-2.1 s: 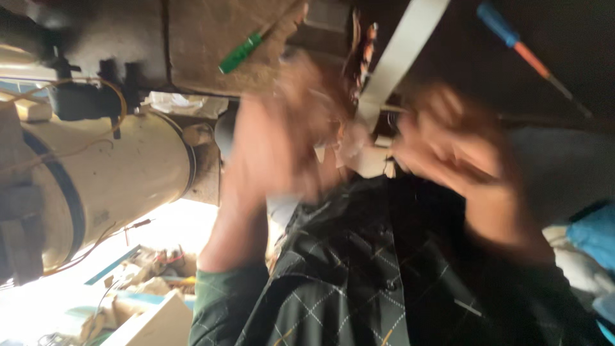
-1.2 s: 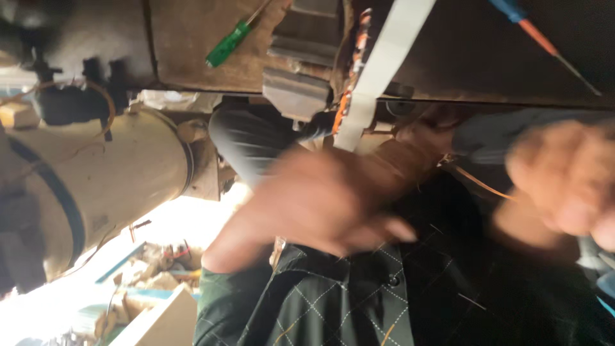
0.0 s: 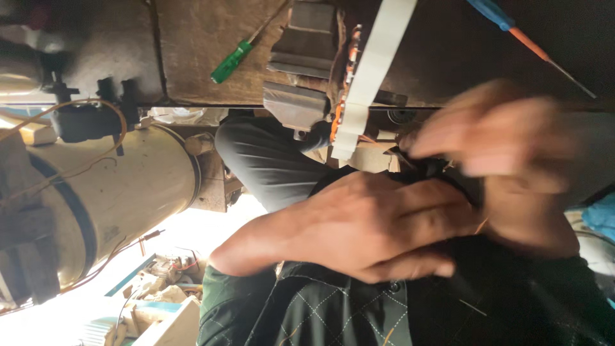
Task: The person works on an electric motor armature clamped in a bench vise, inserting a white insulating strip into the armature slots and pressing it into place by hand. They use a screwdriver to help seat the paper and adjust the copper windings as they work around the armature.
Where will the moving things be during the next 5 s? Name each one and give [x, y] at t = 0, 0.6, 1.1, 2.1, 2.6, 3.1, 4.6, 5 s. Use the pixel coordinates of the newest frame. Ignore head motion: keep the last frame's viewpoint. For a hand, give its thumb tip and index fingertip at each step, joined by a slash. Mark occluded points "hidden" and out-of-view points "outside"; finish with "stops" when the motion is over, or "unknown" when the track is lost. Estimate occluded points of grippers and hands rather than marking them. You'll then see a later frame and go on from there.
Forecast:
thin copper winding wire: [384, 152] [474, 184] [464, 118] [397, 131] [370, 136] hidden [379, 138] [408, 139]
left hand: [440, 260]/[462, 203] [425, 243]/[419, 206] [383, 176]/[375, 145] [320, 129]/[315, 114] [319, 129]/[316, 122] [348, 161]/[356, 145] [434, 274]/[470, 231] [334, 148]/[343, 105]
right hand: [512, 192]/[496, 193] [552, 194]/[528, 177] [532, 171]/[519, 145] [433, 134]/[437, 116] [406, 146]/[400, 134] [413, 149]/[405, 145] [519, 204]/[492, 203] [475, 181]/[457, 175]

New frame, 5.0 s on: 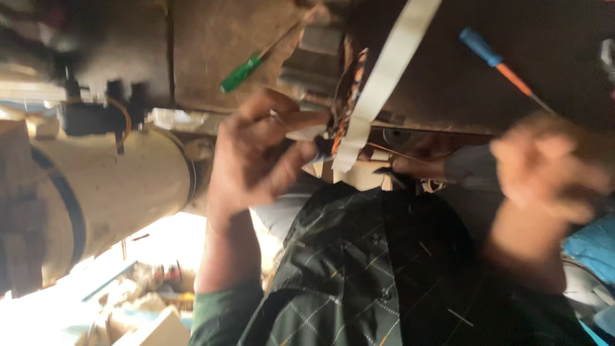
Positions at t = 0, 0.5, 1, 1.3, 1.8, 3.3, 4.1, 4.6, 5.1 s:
thin copper winding wire: [404, 156] [407, 142] [405, 148] [405, 151] [461, 188] [373, 154] [398, 156] [414, 154] [375, 150]
left hand: [337, 158]/[347, 119] [321, 138]/[327, 119] [329, 139]/[328, 138] [449, 296]/[475, 242] [414, 231]/[415, 167] [319, 144]/[320, 132] [378, 167]/[359, 115] [327, 147]/[323, 112] [315, 144]/[310, 124]
right hand: [465, 199]/[448, 193] [453, 165]/[450, 150] [433, 156]/[428, 146] [523, 204]/[494, 194] [547, 212]/[528, 194] [393, 153]/[385, 149] [556, 215]/[527, 206] [476, 179]/[458, 172] [400, 162]/[394, 153]

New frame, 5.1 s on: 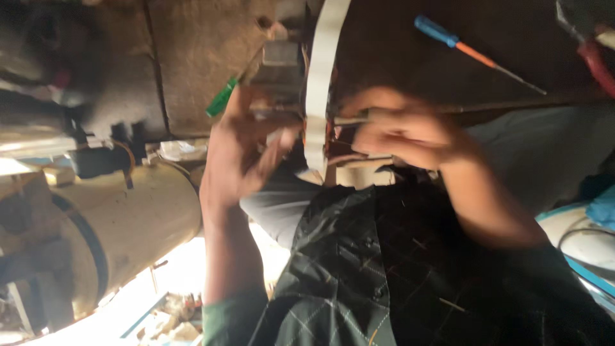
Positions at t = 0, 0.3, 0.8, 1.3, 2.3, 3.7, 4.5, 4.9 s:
thin copper winding wire: [346, 144] [344, 154] [359, 158] [407, 167] [359, 144] [404, 131] [374, 134] [358, 150]
left hand: [288, 148]/[284, 131] [397, 266]/[420, 222] [398, 258]/[405, 202] [361, 202]/[344, 156] [287, 142]/[285, 127] [424, 285]/[447, 267] [308, 153]/[316, 137] [424, 273]/[457, 215]
right hand: [371, 151]/[364, 144] [451, 188]/[429, 191] [484, 182]/[455, 190] [501, 177]/[464, 177] [396, 160]/[390, 158] [512, 169]/[494, 166] [402, 152]/[396, 144] [475, 173]/[455, 171]

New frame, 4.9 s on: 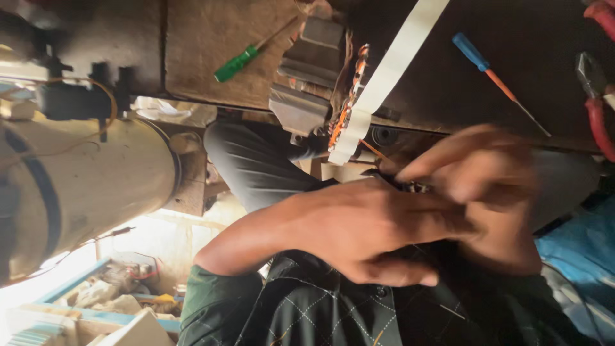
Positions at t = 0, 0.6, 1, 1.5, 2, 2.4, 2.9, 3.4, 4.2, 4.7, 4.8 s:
thin copper winding wire: [375, 152] [361, 156] [395, 149] [392, 146] [367, 140] [369, 160] [380, 157] [450, 191] [374, 157] stops
left hand: [458, 293]/[497, 240] [439, 269]/[455, 235] [315, 151]/[317, 129] [302, 130]/[306, 111] [311, 125]/[306, 115] [415, 268]/[436, 226] [412, 274]/[424, 239] [410, 226]/[410, 167] [374, 217]/[368, 191] [409, 275]/[434, 239] [360, 180]/[363, 173]
right hand: [490, 199]/[468, 193] [461, 210]/[444, 213] [518, 206]/[498, 201] [440, 170]/[429, 161] [399, 143]/[400, 133] [451, 195]/[446, 191] [490, 204]/[483, 200] [516, 199]/[502, 198] [416, 183]/[406, 174] [460, 213]/[444, 215] [392, 170]/[386, 166]

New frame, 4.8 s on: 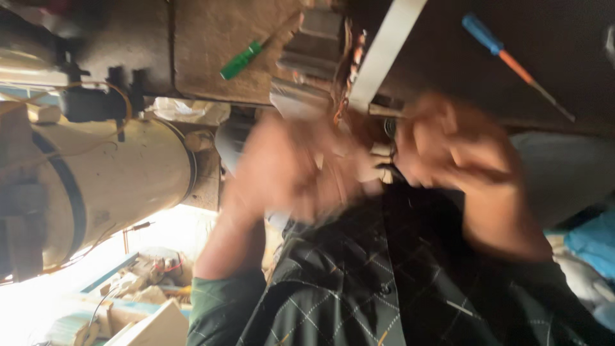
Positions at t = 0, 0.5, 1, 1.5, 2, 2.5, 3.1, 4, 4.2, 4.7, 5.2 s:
thin copper winding wire: [373, 143] [366, 143] [373, 143] [451, 169] [395, 143] [438, 136] [357, 91] [415, 136] [409, 138] [396, 143] [462, 169]
left hand: [361, 171]/[364, 164] [411, 249]/[416, 223] [435, 261]/[448, 225] [426, 218]/[428, 146] [301, 136]/[285, 138] [310, 147]/[301, 143] [344, 110]/[341, 100] [467, 260]/[508, 214] [387, 199]/[368, 177] [446, 260]/[464, 212] [402, 182]/[408, 150]
right hand: [397, 160]/[390, 156] [454, 182]/[444, 168] [491, 195]/[471, 200] [514, 174]/[501, 167] [442, 146]/[437, 139] [554, 151]/[545, 157] [403, 122]/[422, 96] [558, 136]/[534, 132] [441, 160]/[435, 144] [540, 198]/[536, 195] [570, 202]/[546, 197]

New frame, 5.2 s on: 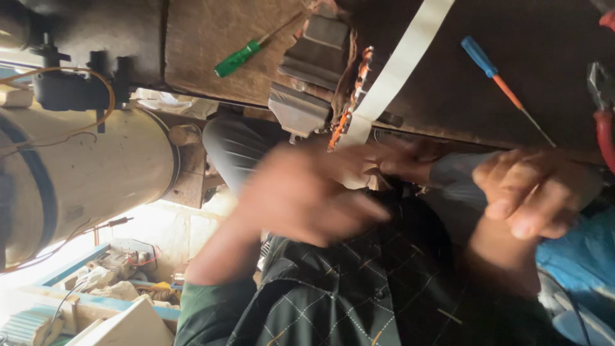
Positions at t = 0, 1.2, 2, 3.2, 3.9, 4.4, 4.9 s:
thin copper winding wire: [452, 187] [372, 155] [374, 155] [407, 156] [368, 156] [421, 136] hidden
left hand: [400, 204]/[408, 172] [427, 299]/[452, 253] [309, 134]/[311, 124] [331, 155]/[330, 129] [393, 263]/[406, 240] [312, 128]/[313, 107] [339, 126]/[334, 96]
right hand: [551, 227]/[528, 220] [475, 214]/[468, 205] [412, 156]/[404, 152] [466, 202]/[453, 201] [467, 210]/[445, 211] [492, 149]/[489, 146] [528, 123]/[524, 104]

